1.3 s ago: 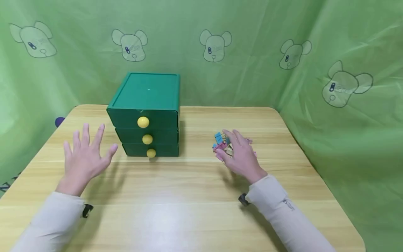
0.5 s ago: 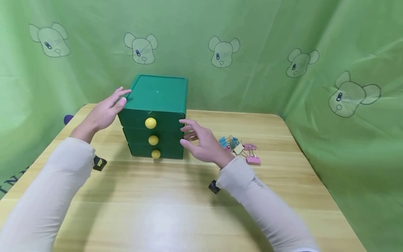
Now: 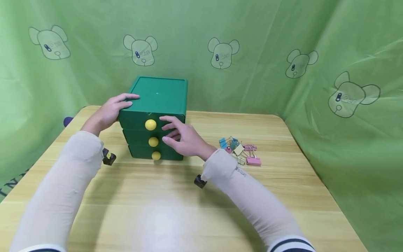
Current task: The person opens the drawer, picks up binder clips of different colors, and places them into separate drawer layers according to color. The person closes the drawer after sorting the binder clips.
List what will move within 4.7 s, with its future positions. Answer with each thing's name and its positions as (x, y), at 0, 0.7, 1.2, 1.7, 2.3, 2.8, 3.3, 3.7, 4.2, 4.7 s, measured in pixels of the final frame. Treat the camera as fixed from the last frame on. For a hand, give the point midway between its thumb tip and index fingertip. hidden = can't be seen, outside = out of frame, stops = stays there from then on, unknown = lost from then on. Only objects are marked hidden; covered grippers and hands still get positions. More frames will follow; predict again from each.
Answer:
green drawer with yellow knob: (152, 121) (152, 121) (150, 126) (148, 135) (145, 146) stops
right hand: (172, 128) (161, 129) (160, 134) (158, 145) (156, 159) (161, 160) (190, 153) (216, 142) (231, 143) (233, 150)

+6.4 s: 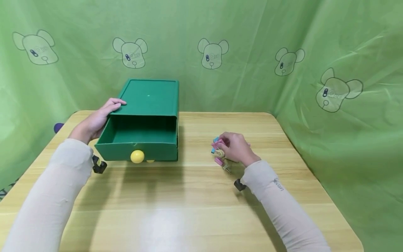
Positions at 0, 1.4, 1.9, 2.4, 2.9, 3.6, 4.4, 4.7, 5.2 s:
large pink binder clip: (218, 144) (212, 129) (208, 126) (204, 122) (199, 119) (192, 115) (179, 115) (175, 113) (166, 113)
right hand: (227, 142) (223, 128) (219, 123) (215, 119) (211, 117) (205, 113) (193, 112) (189, 111) (181, 111)

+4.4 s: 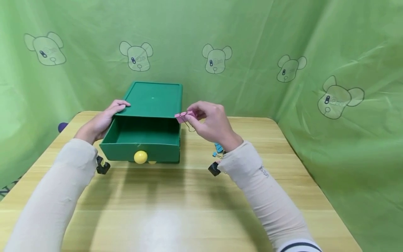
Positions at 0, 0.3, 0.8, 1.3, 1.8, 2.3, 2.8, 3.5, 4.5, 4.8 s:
large pink binder clip: (183, 117) (178, 115) (170, 115) (165, 116) (157, 136) stops
right hand: (197, 115) (193, 114) (186, 113) (180, 113) (181, 114) (198, 118) (225, 128) (228, 155) (226, 165) (226, 164)

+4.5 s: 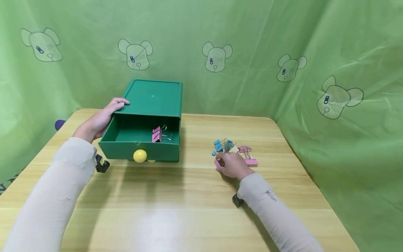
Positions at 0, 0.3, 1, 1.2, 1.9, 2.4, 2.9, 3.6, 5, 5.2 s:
pink binder clip: (218, 164) (217, 164) (218, 163) (218, 161) (216, 156) (215, 152) (216, 147) (215, 140) (205, 128) (204, 125)
right hand: (226, 164) (225, 163) (224, 164) (224, 162) (222, 157) (222, 151) (223, 146) (222, 139) (212, 129) (210, 127)

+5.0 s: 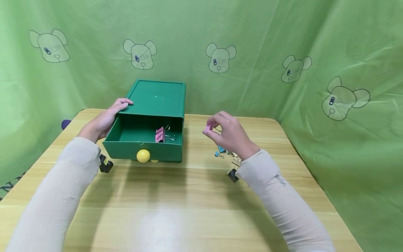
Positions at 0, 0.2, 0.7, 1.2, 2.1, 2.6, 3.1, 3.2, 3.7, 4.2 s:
pink binder clip: (208, 128) (208, 126) (204, 124) (198, 122) (194, 117) (186, 119) (181, 120) (180, 121) (161, 132) (161, 132)
right hand: (215, 129) (214, 127) (210, 126) (204, 125) (199, 119) (195, 122) (190, 122) (189, 123) (191, 123) (209, 123)

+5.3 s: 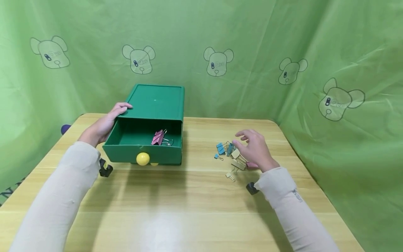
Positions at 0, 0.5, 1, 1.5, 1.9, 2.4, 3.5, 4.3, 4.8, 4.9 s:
large pink binder clip: (252, 165) (252, 165) (251, 164) (251, 164) (252, 164) (255, 162) (261, 155) (256, 148) (249, 148) (248, 148)
right hand: (244, 138) (253, 152) (258, 159) (257, 164) (258, 164) (261, 161) (269, 151) (264, 145) (256, 147) (254, 147)

